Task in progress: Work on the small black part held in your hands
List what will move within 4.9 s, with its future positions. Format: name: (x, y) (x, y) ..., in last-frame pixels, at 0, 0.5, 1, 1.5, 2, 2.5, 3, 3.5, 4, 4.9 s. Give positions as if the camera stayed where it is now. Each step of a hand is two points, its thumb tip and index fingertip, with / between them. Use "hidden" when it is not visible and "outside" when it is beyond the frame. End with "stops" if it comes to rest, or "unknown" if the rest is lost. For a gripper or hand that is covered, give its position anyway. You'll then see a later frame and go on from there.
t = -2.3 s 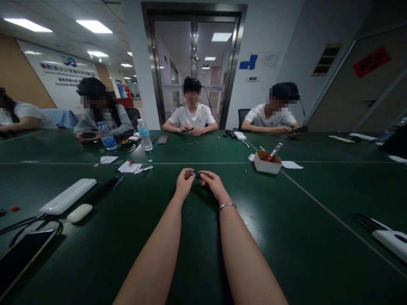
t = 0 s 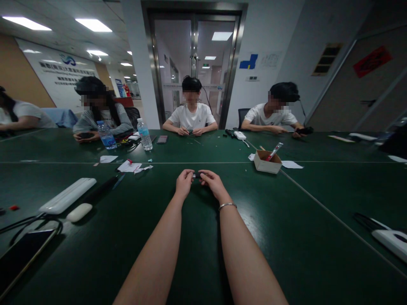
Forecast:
left hand: (191, 173)/(194, 172) (192, 174)/(195, 173) (192, 175)/(195, 172) (194, 175)/(195, 174) (194, 174)/(194, 173) (195, 173)/(195, 173) (192, 172)/(194, 174) (193, 172)/(195, 173) (194, 172)/(195, 178) (191, 170)/(192, 182)

